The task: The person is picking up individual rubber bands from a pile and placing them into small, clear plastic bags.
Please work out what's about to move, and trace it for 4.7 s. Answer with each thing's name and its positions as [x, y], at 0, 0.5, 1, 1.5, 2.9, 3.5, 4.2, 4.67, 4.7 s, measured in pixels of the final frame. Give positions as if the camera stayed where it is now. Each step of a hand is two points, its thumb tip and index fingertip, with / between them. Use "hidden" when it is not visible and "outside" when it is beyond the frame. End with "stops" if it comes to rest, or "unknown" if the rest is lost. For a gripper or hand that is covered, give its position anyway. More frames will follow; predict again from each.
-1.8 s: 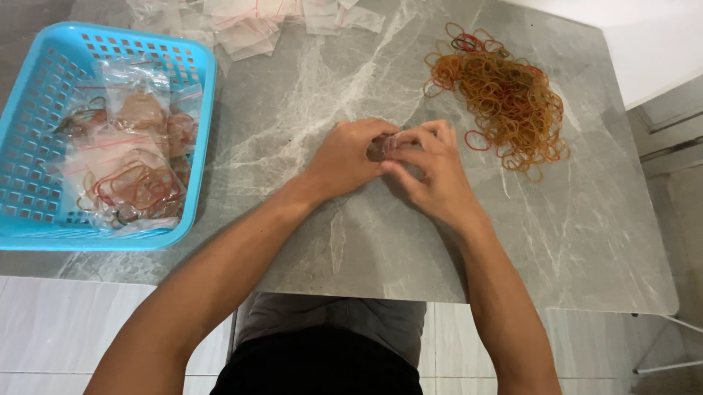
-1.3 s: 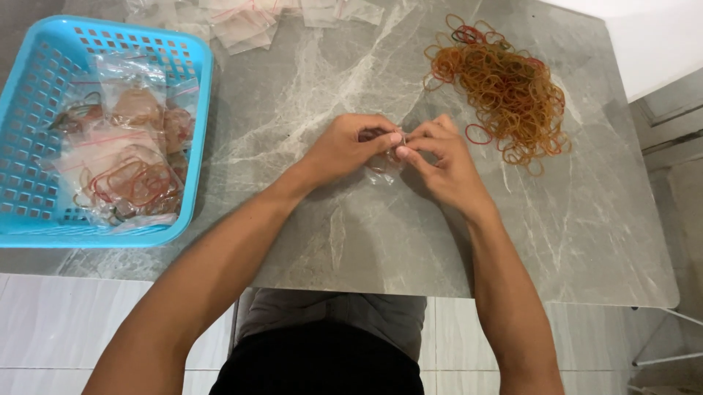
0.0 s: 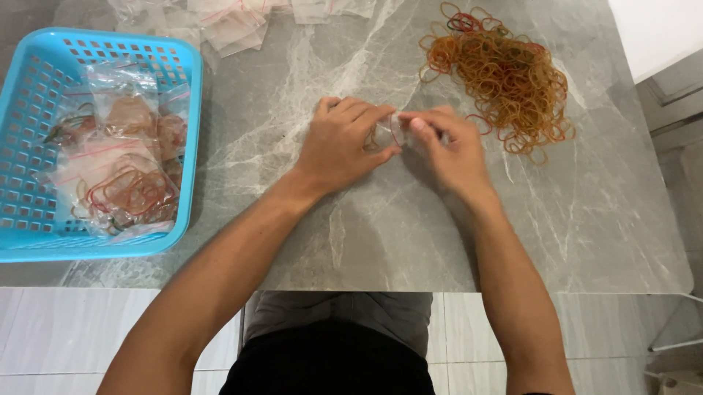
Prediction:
small clear zip bag: [388, 133] [392, 139] [390, 141] [392, 144] [384, 149] [389, 154] [384, 152] [391, 152] [391, 152]
red rubber band: [479, 124] [471, 123] [471, 117] [415, 142] [380, 160] stops
left hand: [395, 149]/[394, 111] [403, 158]/[405, 120] [404, 158]/[407, 121] [401, 162]/[405, 124] [400, 138]/[398, 118] [395, 135]/[396, 132] [390, 126]/[387, 140] stops
right hand: [413, 120]/[400, 116] [476, 133]/[481, 118] [472, 118]/[479, 122] [423, 148]/[430, 145] [402, 148]/[408, 135] [401, 140]/[403, 138] [399, 133]/[397, 142] [385, 145]/[381, 131] [385, 145]/[381, 131]

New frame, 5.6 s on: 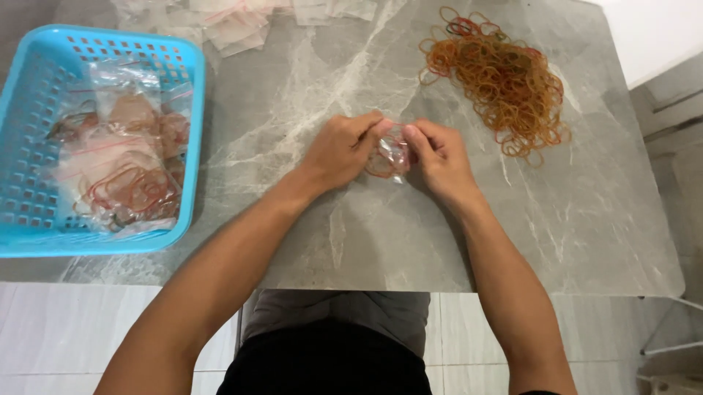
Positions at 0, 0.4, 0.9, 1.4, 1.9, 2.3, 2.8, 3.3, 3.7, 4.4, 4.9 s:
small clear zip bag: [388, 154] [287, 131] [103, 202] [105, 211] stops
small clear zip bag: hidden hidden hidden hidden hidden [265, 15] [388, 95] [387, 124] [386, 122] [387, 127] [381, 126]
red rubber band: [381, 163] [286, 137] hidden hidden hidden hidden hidden hidden hidden hidden hidden
left hand: [388, 122]/[375, 140] [368, 102]/[375, 127] [379, 127]/[375, 147] [384, 127]/[377, 149] [370, 133]/[360, 145] [371, 113]/[365, 118] [363, 88]/[359, 98] [392, 127]/[384, 125] [387, 121]/[384, 119] [377, 126]/[375, 120] [379, 136]/[384, 119]
right hand: [407, 123]/[402, 148] [298, 108]/[304, 100] [92, 206]/[95, 178] [92, 110]/[64, 102] [243, 26]/[250, 11] [265, 24]/[268, 16] [387, 93]/[394, 90] [380, 130]/[386, 130] [380, 133]/[389, 133] [392, 124]/[396, 119] [393, 127]/[392, 117]

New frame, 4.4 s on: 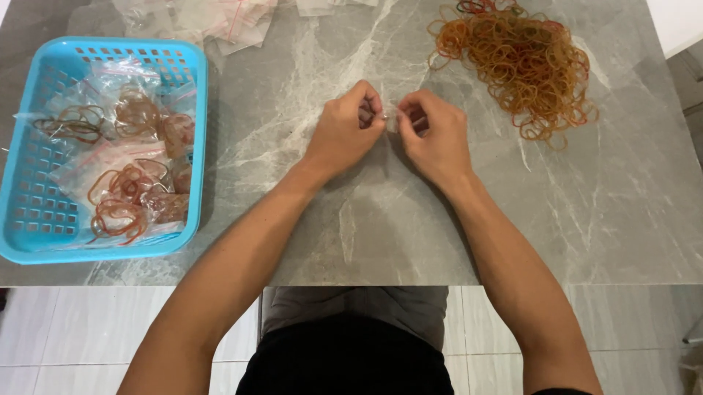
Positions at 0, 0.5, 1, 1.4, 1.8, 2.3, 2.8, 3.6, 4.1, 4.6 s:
reddish-brown rubber band: hidden hidden hidden hidden hidden hidden [517, 123] [449, 131] [437, 133] [445, 127]
left hand: [381, 118]/[378, 112] [384, 129]/[387, 111] [382, 120]/[392, 105] [417, 160]/[420, 95] [415, 147]/[414, 99] [411, 136]/[407, 107] [411, 133]/[404, 110] [404, 141]/[409, 114] stops
right hand: [397, 115]/[400, 110] [397, 118]/[396, 108] [409, 110]/[420, 106] [415, 113]/[421, 109] [411, 114]/[418, 110] [411, 115]/[413, 117] [514, 121]/[529, 122] [450, 125]/[450, 111] [440, 136]/[443, 124] [448, 128]/[457, 127]

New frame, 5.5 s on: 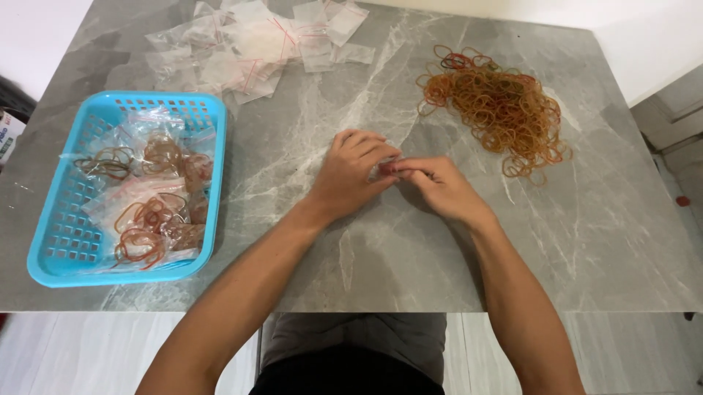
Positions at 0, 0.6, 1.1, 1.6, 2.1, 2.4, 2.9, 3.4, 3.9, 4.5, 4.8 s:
small clear zip bag: [384, 169] [385, 163] [385, 163] [384, 162] [383, 161] [385, 154] [381, 151] [380, 152] [382, 156] [391, 161] [391, 166]
amber rubber band: hidden hidden hidden hidden hidden hidden [501, 137] [454, 141] [399, 159] hidden hidden
left hand: [395, 178]/[398, 154] [392, 172]/[399, 143] [393, 174]/[398, 145] [392, 169]/[395, 146] [389, 168]/[394, 141] [387, 161]/[390, 137] [388, 159]/[387, 127] [388, 159]/[386, 129] [389, 166]/[392, 132] [391, 172]/[398, 145] [392, 171]/[401, 146]
right hand: [406, 168]/[385, 169] [393, 169]/[381, 158] [391, 165]/[377, 163] [390, 167]/[378, 164] [395, 167]/[381, 159] [409, 152]/[400, 145] [499, 134]/[504, 134] [448, 138]/[459, 131] [403, 154]/[398, 149] [403, 169]/[381, 168] [384, 180]/[380, 179]

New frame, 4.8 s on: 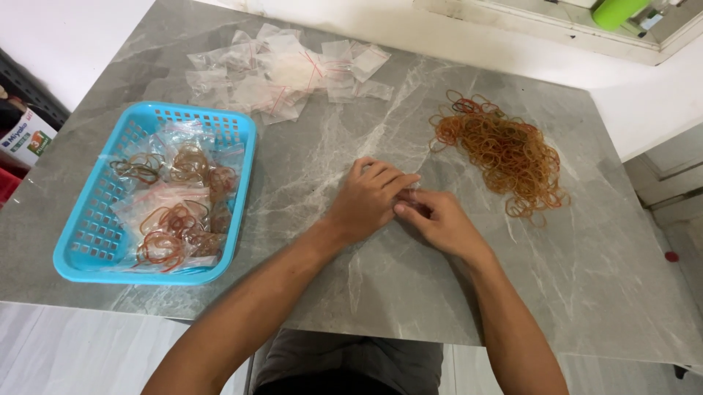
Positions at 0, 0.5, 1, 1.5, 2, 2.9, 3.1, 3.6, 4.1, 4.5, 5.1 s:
small clear zip bag: [405, 195] [400, 189] [398, 185] [393, 185] [388, 171] [389, 171] [390, 172] [387, 179] [390, 177] [390, 176] [385, 174]
thin brown rubber band: hidden hidden hidden hidden [466, 155] [467, 169] [460, 168] [393, 176] hidden hidden hidden
left hand: [405, 200]/[416, 178] [401, 194]/[410, 170] [401, 191]/[406, 164] [402, 188]/[404, 166] [392, 178]/[390, 156] [393, 179]/[395, 156] [393, 179]/[395, 156] [392, 191]/[400, 161] [396, 184]/[402, 159] [397, 184]/[400, 156] [395, 175]/[391, 155]
right hand: [399, 208]/[394, 207] [405, 200]/[401, 181] [405, 200]/[410, 176] [402, 195]/[404, 177] [468, 157]/[472, 158] [471, 171]/[474, 171] [466, 168]/[472, 168] [393, 181]/[392, 171] [399, 174]/[397, 199] [403, 158]/[401, 188] [495, 164]/[509, 161]

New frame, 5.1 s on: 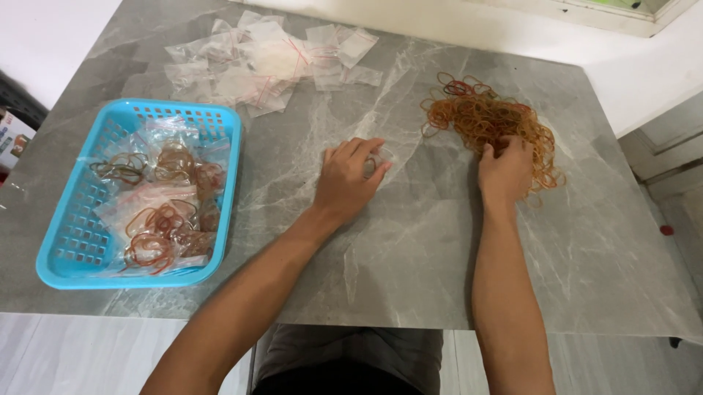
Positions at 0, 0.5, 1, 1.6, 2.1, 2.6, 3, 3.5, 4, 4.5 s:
small clear zip bag: [377, 163] [376, 163] [377, 165] [377, 164] [385, 166] [385, 165] [387, 167] [390, 167] [390, 167] [382, 163]
amber rubber band: hidden [502, 138] [432, 152] [411, 170] [402, 161] [385, 165] hidden hidden hidden hidden
left hand: [387, 164]/[382, 143] [386, 164]/[382, 143] [386, 165]/[383, 145] [387, 167]/[384, 145] [387, 178]/[394, 148] [388, 175]/[391, 149] [387, 154]/[383, 140] [387, 152]/[388, 158] [396, 184]/[393, 144] [388, 177]/[386, 146]
right hand: [490, 148]/[503, 144] [501, 141]/[502, 142] [429, 150]/[433, 147] [417, 174]/[416, 170] [411, 162]/[409, 155] [390, 163]/[382, 167] [399, 157]/[389, 157] [401, 154]/[399, 152] [399, 150]/[389, 159] [390, 165]/[387, 150]

